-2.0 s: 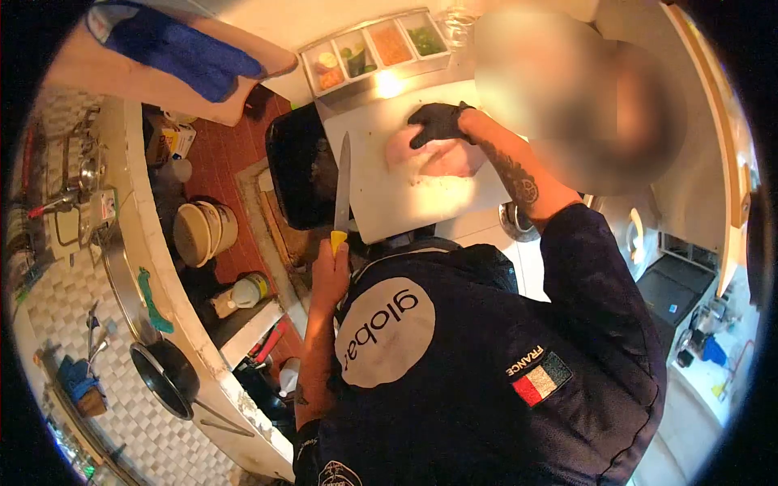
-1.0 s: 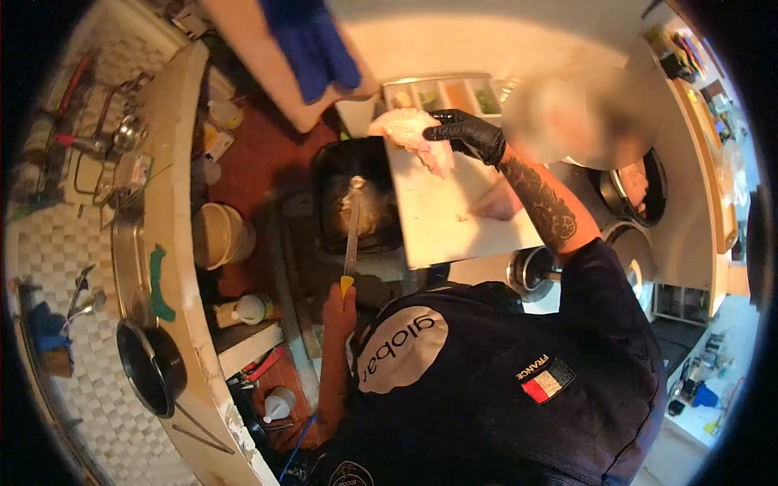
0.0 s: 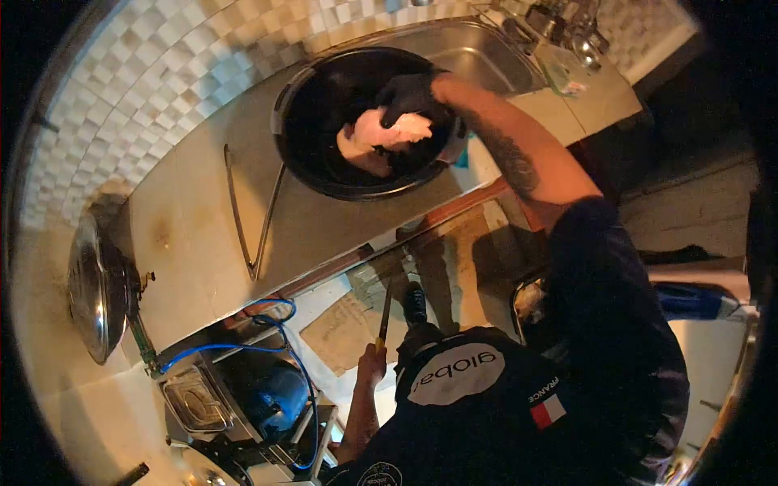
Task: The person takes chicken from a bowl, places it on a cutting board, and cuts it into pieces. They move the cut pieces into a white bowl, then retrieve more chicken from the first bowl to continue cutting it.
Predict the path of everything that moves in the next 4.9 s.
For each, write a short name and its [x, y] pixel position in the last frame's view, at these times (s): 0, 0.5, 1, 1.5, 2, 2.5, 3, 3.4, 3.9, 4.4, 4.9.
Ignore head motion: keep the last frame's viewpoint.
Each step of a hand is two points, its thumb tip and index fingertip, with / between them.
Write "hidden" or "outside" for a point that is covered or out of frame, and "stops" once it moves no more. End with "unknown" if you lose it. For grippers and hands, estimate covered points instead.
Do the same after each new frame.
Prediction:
yellow-handled knife: [384, 321] [414, 307] [594, 360] [597, 412] [598, 406] [601, 402] [601, 399] stops
left hand: [384, 346]/[376, 350] [417, 330]/[406, 330] [573, 373]/[569, 366] [589, 414]/[591, 407] [589, 408]/[592, 401] [594, 404]/[596, 397] [595, 398]/[598, 391] stops
right hand: [390, 122]/[385, 110] [558, 229]/[558, 218] [609, 425]/[614, 422] [595, 415]/[589, 415] [599, 408]/[592, 409] [605, 408]/[592, 405] [603, 407]/[591, 404] stops

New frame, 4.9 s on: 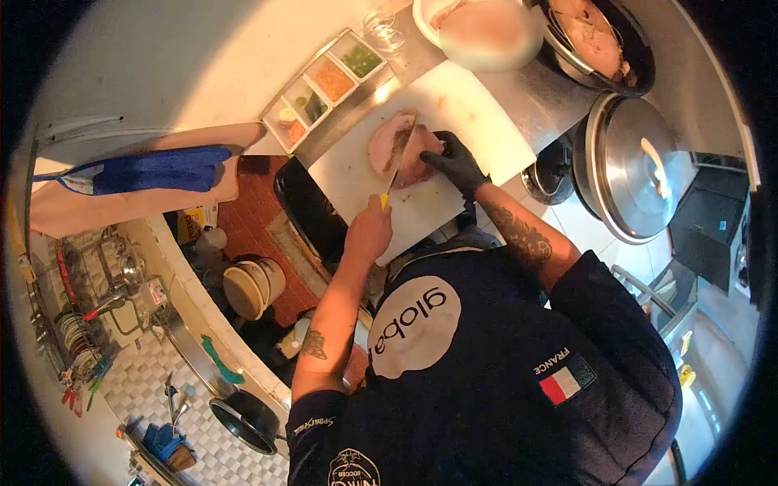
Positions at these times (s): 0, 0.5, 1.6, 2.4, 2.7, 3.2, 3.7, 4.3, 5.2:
yellow-handled knife: [395, 174] [389, 183] [404, 161] [392, 167] [391, 173] [318, 197] [330, 247] [332, 217] [359, 197]
narrow raw chicken slice: hidden hidden hidden [387, 156] [387, 156] [391, 171] [378, 164] [438, 105] hidden
left hand: [389, 210]/[377, 207] [382, 225]/[371, 225] [398, 199]/[385, 195] [383, 204]/[371, 201] [383, 211]/[371, 207] [317, 232]/[312, 236] [345, 273]/[351, 277] [332, 256]/[329, 260] [381, 227]/[387, 230]
right hand: [422, 156]/[432, 137] [424, 163]/[434, 145] [412, 156]/[428, 142] [401, 154]/[416, 139] [412, 158]/[425, 138] [396, 167]/[384, 149] [389, 172]/[378, 170] [434, 95]/[420, 94] [433, 129]/[420, 112]

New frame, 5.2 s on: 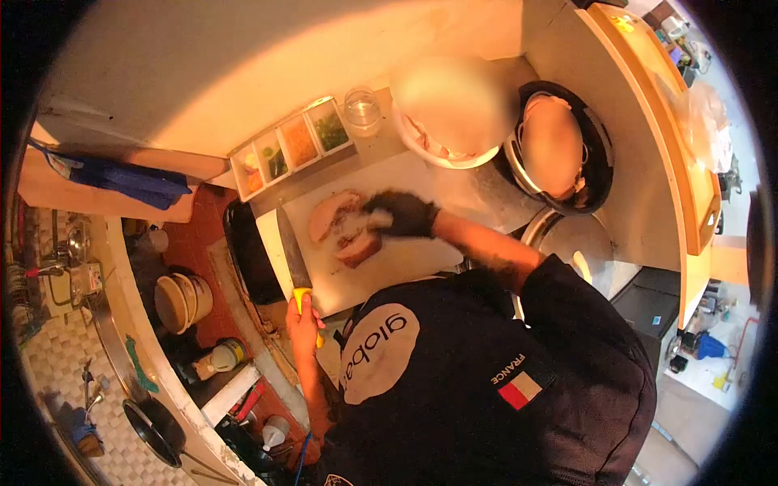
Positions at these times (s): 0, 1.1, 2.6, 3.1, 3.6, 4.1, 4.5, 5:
yellow-handled knife: [294, 264] [295, 276] [307, 289] [372, 253] [390, 197] [348, 243] [385, 229] [406, 222]
triangular raw chicken piece: [359, 249] [349, 184] hidden hidden hidden hidden hidden hidden
small chicken scraps: [345, 231] [345, 231] [345, 231] [370, 204] [453, 86] hidden hidden hidden
large raw chicken breast: [552, 173] [552, 173] hidden hidden hidden [561, 170] [562, 171] [585, 169]
left hand: [307, 296]/[312, 298] [300, 311]/[306, 316] [321, 321]/[319, 317] [377, 271]/[372, 266] [381, 246]/[376, 240] [341, 279]/[336, 278] [371, 265]/[366, 262] [392, 259]/[386, 254]
right hand: [373, 222]/[366, 202] [360, 192]/[358, 166] [348, 220]/[353, 187] [366, 210]/[366, 191] [455, 85]/[461, 74] [541, 159]/[545, 139] [537, 161]/[534, 144] [598, 178]/[596, 157]

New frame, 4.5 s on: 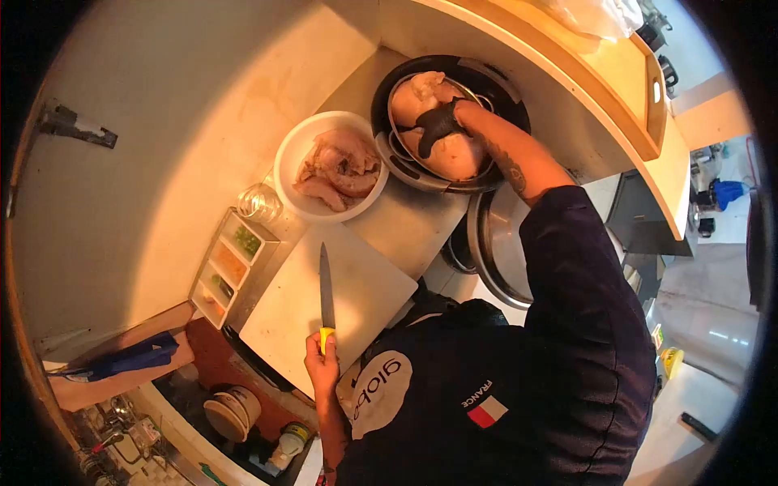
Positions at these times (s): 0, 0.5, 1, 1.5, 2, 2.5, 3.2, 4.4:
yellow-handled knife: [327, 301] [336, 290] [430, 205] [429, 212] [437, 201] [452, 205] [345, 375] [298, 365]
large raw chicken breast: [455, 152] [482, 130] [481, 135] [471, 136] [478, 131] [483, 128] [329, 295] [302, 348]
left hand: [330, 338]/[327, 336] [339, 330]/[334, 326] [419, 229]/[415, 230] [418, 226]/[413, 221] [424, 201]/[420, 206] [443, 219]/[436, 209] [334, 400]/[332, 381] [310, 393]/[301, 382]
right hand: [427, 157]/[422, 136] [504, 129]/[493, 105] [480, 112]/[476, 109] [482, 151]/[480, 119] [490, 136]/[486, 103] [478, 128]/[486, 105] [307, 297]/[311, 268] [320, 325]/[318, 280]

